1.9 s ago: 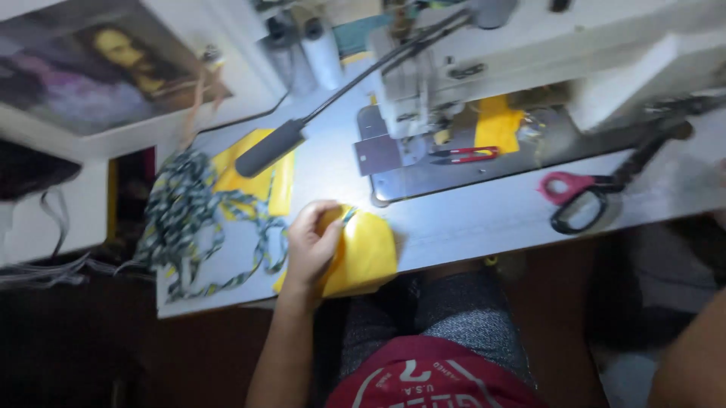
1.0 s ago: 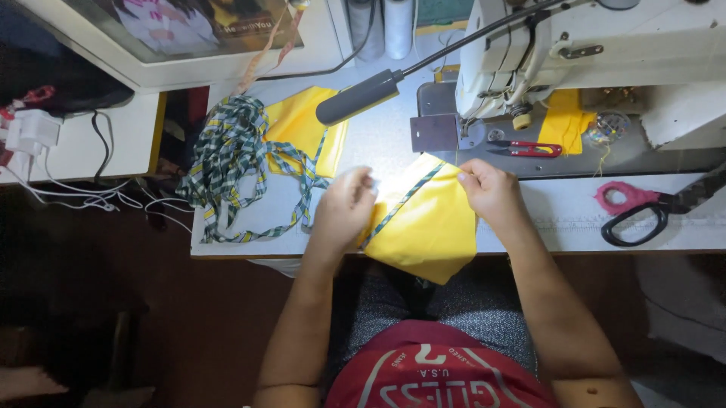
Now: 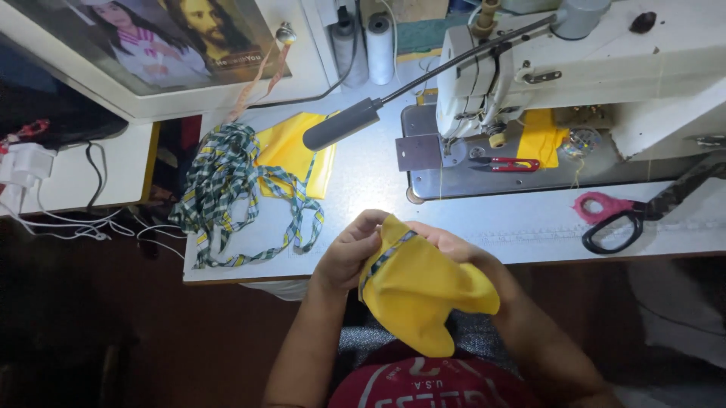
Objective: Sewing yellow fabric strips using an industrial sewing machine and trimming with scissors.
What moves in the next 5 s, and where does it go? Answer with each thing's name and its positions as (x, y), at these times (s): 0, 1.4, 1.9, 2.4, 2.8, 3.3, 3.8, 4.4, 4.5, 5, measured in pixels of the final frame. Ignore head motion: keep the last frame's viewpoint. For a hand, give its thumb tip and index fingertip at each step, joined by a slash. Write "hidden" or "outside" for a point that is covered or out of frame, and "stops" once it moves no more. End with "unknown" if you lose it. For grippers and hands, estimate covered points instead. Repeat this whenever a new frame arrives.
yellow fabric piece with plaid trim: (420, 286) (423, 202) (417, 224) (416, 233) (353, 251) (381, 238) (419, 241) (428, 276) (424, 260) (401, 258)
red thread snips: (506, 164) (506, 164) (506, 164) (506, 164) (511, 163) (565, 170) stops
left hand: (380, 239)/(389, 219) (386, 238)/(393, 230) (388, 253)/(394, 218) (435, 262)/(447, 243) (394, 276)/(411, 257) (411, 264)/(429, 242) (411, 266)/(422, 247) (413, 354)/(414, 306) (415, 347)/(410, 286) (356, 263)/(379, 247)
right hand: (420, 257)/(396, 228) (437, 204)/(452, 189) (445, 220)/(466, 225) (408, 280)/(414, 282) (485, 175)/(478, 159) (477, 214)/(471, 201) (465, 222)/(459, 218) (469, 260)/(469, 242) (467, 260)/(459, 236) (442, 305)/(452, 294)

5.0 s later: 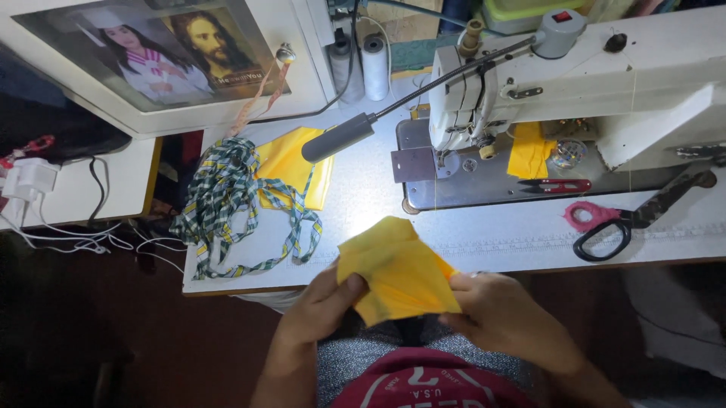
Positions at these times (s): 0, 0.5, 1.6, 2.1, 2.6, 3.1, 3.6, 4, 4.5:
yellow fabric piece with plaid trim: (397, 272) (404, 250) (403, 292) (397, 257) (399, 256) (398, 253) (398, 256) (390, 252) (393, 239)
left hand: (353, 277)/(376, 261) (368, 255)/(383, 226) (356, 281)/(362, 267) (418, 205)/(417, 195) (428, 209)/(419, 198) (423, 204)/(422, 202) (421, 203)/(421, 197) (420, 199)/(419, 198) (424, 192)/(428, 174)
right hand: (439, 319)/(448, 307) (465, 317)/(478, 307) (446, 237)/(447, 234) (426, 202)/(427, 203) (426, 212)/(429, 205) (424, 212)/(429, 203) (427, 212)/(434, 201) (432, 197)/(430, 184) (449, 176)/(443, 165)

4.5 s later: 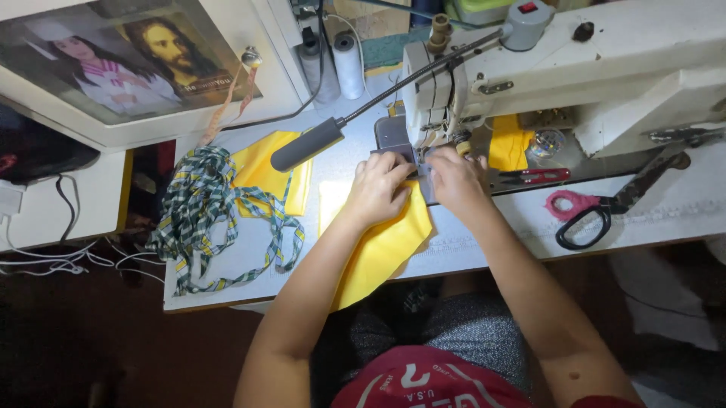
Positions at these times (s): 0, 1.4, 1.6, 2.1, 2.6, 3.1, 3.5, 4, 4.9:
yellow fabric piece with plaid trim: (380, 240) (383, 236) (386, 237) (388, 236) (392, 235) (386, 229) (386, 228) (378, 213) (374, 207)
left hand: (408, 191)/(411, 171) (410, 187)/(407, 181) (413, 192)/(409, 184) (413, 182)/(418, 183) (407, 185)/(406, 181) (370, 177)/(372, 180) (423, 210)/(420, 181) (413, 217)/(421, 177) (413, 207)/(422, 175)
right hand: (433, 172)/(427, 161) (420, 190)/(424, 180) (419, 192)/(422, 186) (424, 184)/(423, 186) (430, 174)/(431, 181) (432, 172)/(440, 176) (433, 166)/(439, 167) (434, 182)/(426, 171) (433, 175)/(429, 164)

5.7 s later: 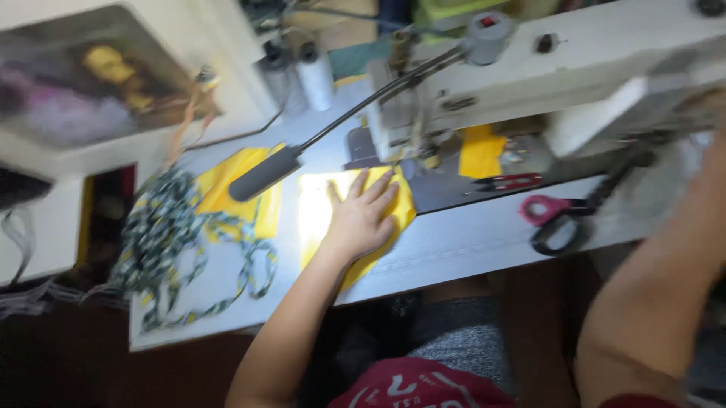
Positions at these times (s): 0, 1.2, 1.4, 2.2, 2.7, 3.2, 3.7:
yellow fabric piece with plaid trim: (354, 221) (350, 218) (351, 214) (350, 215) (352, 207) stops

